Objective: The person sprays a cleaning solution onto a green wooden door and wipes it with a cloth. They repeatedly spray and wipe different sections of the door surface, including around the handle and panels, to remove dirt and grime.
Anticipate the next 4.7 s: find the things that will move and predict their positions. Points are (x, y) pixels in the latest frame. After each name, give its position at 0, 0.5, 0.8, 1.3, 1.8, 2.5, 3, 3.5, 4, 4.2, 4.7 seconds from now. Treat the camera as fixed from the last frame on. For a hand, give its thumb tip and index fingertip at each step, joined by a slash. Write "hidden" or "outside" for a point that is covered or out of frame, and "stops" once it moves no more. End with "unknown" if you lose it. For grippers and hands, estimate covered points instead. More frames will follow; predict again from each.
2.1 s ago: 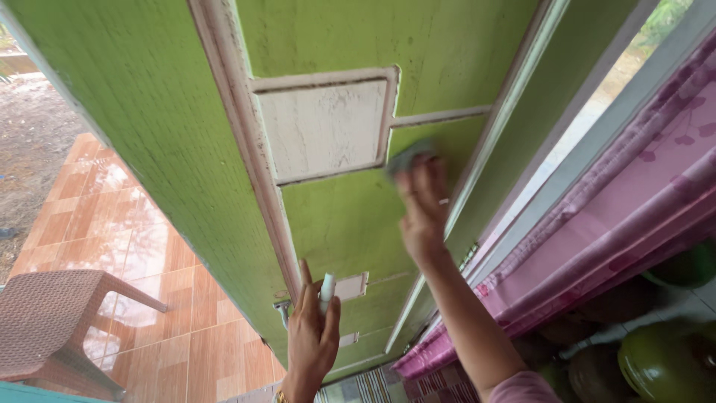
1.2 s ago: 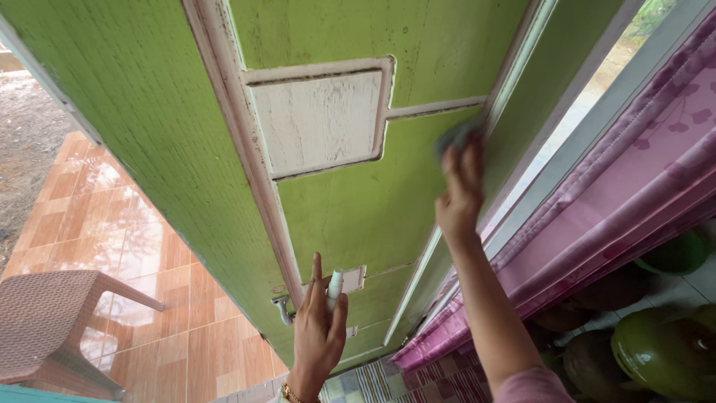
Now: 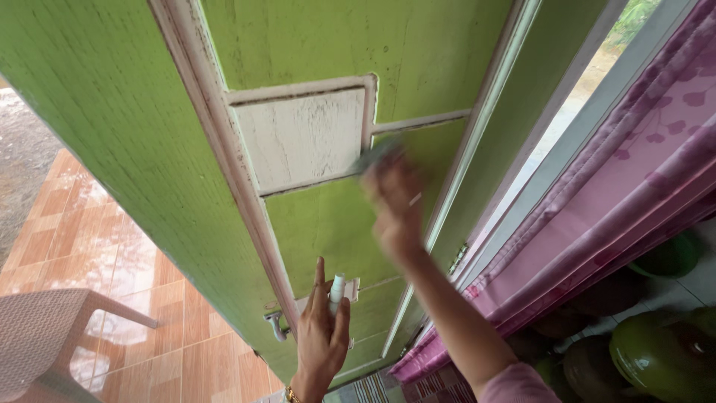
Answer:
small white spray bottle: (337, 292) (316, 296) (305, 295) (306, 297) (316, 286) (295, 290) (266, 305) (271, 296) (282, 292) (277, 293) (268, 296)
gray-green cleaning cloth: (380, 156) (382, 168) (412, 185) (406, 195) (355, 249) (329, 273) (323, 175) (349, 167) (339, 179) (322, 230) (307, 226)
left hand: (341, 297)/(315, 257) (323, 300)/(321, 283) (313, 299)/(310, 281) (313, 299)/(305, 271) (323, 291)/(318, 263) (302, 290)/(296, 262) (275, 309)/(267, 280) (278, 300)/(272, 272) (289, 298)/(283, 269) (284, 298)/(278, 269) (276, 299)/(267, 272)
right hand: (384, 196)/(371, 178) (388, 204)/(373, 185) (412, 211)/(403, 196) (406, 214)/(394, 199) (363, 257)/(357, 230) (344, 278)/(333, 251) (331, 223)/(311, 191) (349, 215)/(333, 186) (346, 218)/(327, 194) (344, 240)/(319, 228) (326, 239)/(295, 228)

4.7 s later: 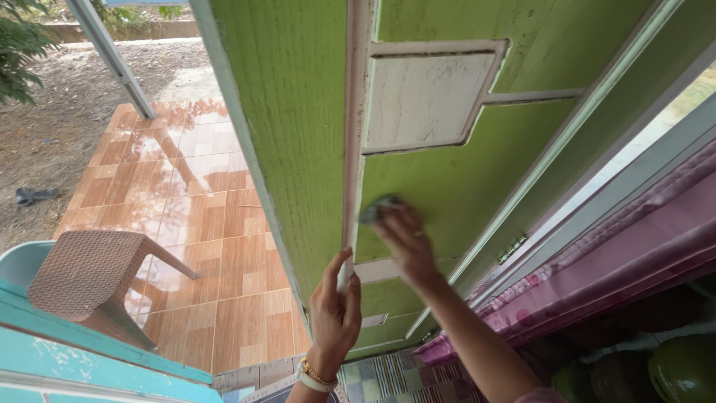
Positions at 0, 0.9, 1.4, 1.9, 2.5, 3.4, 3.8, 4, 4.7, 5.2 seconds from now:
small white spray bottle: (345, 273) (336, 283) (335, 281) (338, 282) (335, 281) (334, 281) (336, 277) (337, 281) (330, 279) (317, 281)
gray-green cleaning cloth: (381, 209) (373, 204) (374, 203) (376, 202) (384, 228) (397, 175) (409, 157) (391, 199) (431, 190) (397, 229)
left hand: (352, 277)/(346, 250) (344, 284)/(337, 258) (343, 285)/(336, 259) (345, 286)/(338, 260) (344, 285)/(337, 259) (342, 284)/(335, 258) (345, 283)/(339, 258) (345, 286)/(339, 260) (339, 281)/(332, 256) (326, 284)/(318, 258)
right hand: (396, 225)/(372, 209) (382, 228)/(366, 207) (378, 231)/(366, 208) (380, 230)/(367, 206) (389, 245)/(376, 222) (392, 211)/(387, 185) (404, 210)/(398, 172) (395, 232)/(387, 200) (424, 219)/(418, 192) (402, 242)/(388, 228)

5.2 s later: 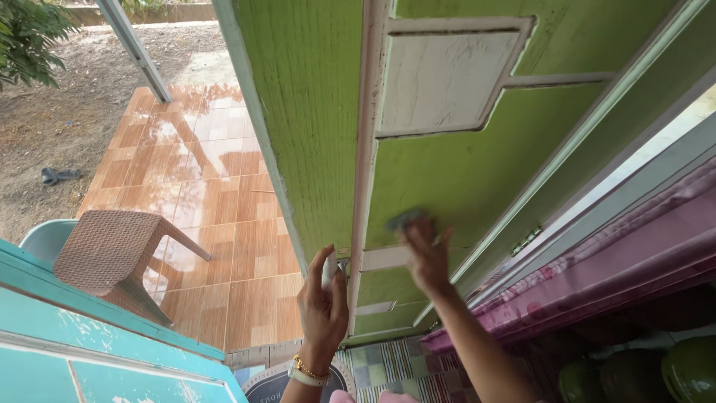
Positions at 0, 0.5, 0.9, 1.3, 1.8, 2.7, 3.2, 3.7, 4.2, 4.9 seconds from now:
small white spray bottle: (329, 270) (330, 272) (334, 277) (331, 270) (334, 273) (349, 276) (350, 279) (360, 274) (365, 264) (377, 272)
gray-green cleaning cloth: (408, 221) (384, 246) (378, 245) (404, 198) (406, 204) (437, 221) (419, 239) (392, 243) (386, 248) (410, 207)
left hand: (338, 273)/(330, 248) (339, 275)/(331, 249) (342, 279)/(335, 253) (339, 273)/(331, 248) (343, 277)/(336, 251) (356, 280)/(352, 254) (357, 283)/(352, 257) (365, 279)/(361, 250) (368, 274)/(358, 250) (378, 282)/(370, 263)
right hand: (413, 234)/(399, 219) (394, 252)/(378, 246) (389, 251)/(373, 245) (401, 219)/(395, 209) (407, 225)/(397, 216) (429, 237)/(422, 222) (415, 255)/(410, 241) (389, 266)/(384, 243) (385, 266)/(379, 244) (403, 245)/(402, 217)

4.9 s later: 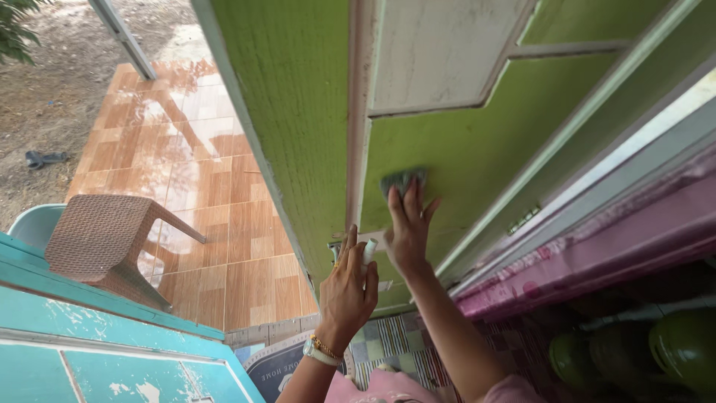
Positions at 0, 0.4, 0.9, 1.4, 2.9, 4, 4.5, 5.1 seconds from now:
small white spray bottle: (368, 253) (376, 254) (388, 256) (403, 255) (430, 256) (428, 256) (407, 249) (388, 257)
gray-green cleaning cloth: (403, 182) (420, 209) (429, 225) (433, 225) (474, 203) (476, 200) (422, 231) (442, 231)
left hand: (370, 264)/(362, 244) (378, 266)/(370, 247) (392, 268)/(383, 246) (405, 268)/(393, 234) (433, 264)/(425, 238) (430, 265)/(423, 240) (410, 261)/(401, 238) (392, 266)/(384, 242)
right hand: (396, 222)/(394, 193) (408, 237)/(416, 209) (427, 246)/(428, 220) (428, 247)/(430, 222) (452, 231)/(469, 203) (458, 229)/(471, 204) (420, 261)/(422, 233) (433, 241)/(455, 218)

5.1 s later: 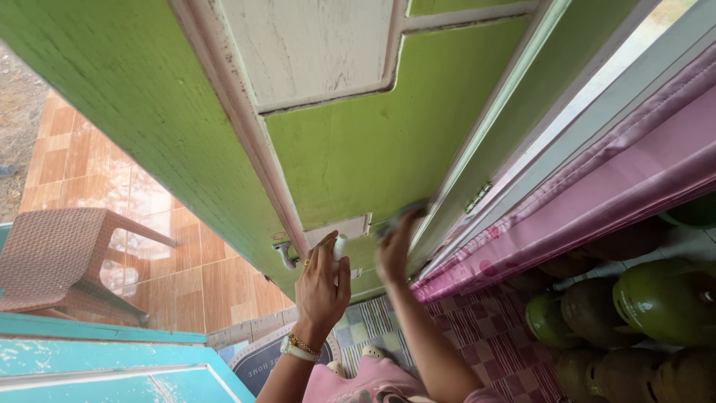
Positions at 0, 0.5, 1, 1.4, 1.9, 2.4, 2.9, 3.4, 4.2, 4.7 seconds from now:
small white spray bottle: (339, 249) (332, 248) (331, 249) (326, 250) (312, 257) (304, 263) (322, 259) (354, 262) (339, 272) (327, 267)
gray-green cleaning cloth: (403, 216) (415, 210) (421, 205) (409, 205) (420, 195) (425, 190) (372, 200) (372, 200) (389, 256) (346, 259)
left hand: (344, 258)/(335, 233) (338, 259)/(329, 234) (337, 258)/(328, 236) (332, 259)/(323, 236) (318, 265)/(309, 243) (310, 269)/(303, 247) (330, 269)/(319, 244) (361, 267)/(346, 245) (345, 269)/(335, 253) (331, 271)/(328, 250)
right hand: (394, 227)/(415, 201) (402, 224)/(425, 202) (406, 219)/(430, 195) (398, 222)/(418, 193) (402, 215)/(419, 189) (404, 213)/(417, 185) (372, 218)/(360, 206) (384, 211)/(368, 202) (397, 252)/(385, 233) (359, 254)/(347, 238)

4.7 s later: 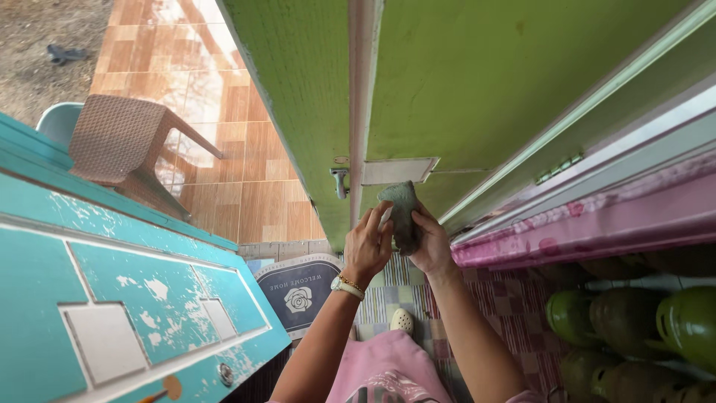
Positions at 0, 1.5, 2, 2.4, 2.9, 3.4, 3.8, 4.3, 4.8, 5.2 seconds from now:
small white spray bottle: (385, 218) (388, 205) (388, 210) (384, 199) (380, 204) (370, 211) (368, 218) stops
gray-green cleaning cloth: (401, 214) (436, 147) (431, 150) (433, 139) (448, 144) (437, 142) (445, 145) (444, 156) (396, 155) (389, 168)
left hand: (389, 223)/(390, 201) (392, 210)/(391, 190) (392, 213)/(393, 199) (388, 202)/(388, 188) (383, 208)/(382, 194) (373, 213)/(371, 204) (372, 216)/(369, 211) stops
right hand: (416, 212)/(405, 193) (427, 164)/(425, 156) (432, 172)/(423, 161) (435, 157)/(426, 145) (443, 159)/(434, 148) (428, 160)/(421, 154) (441, 163)/(429, 155) (439, 166)/(428, 161) (404, 165)/(390, 164) (388, 179)/(379, 172)

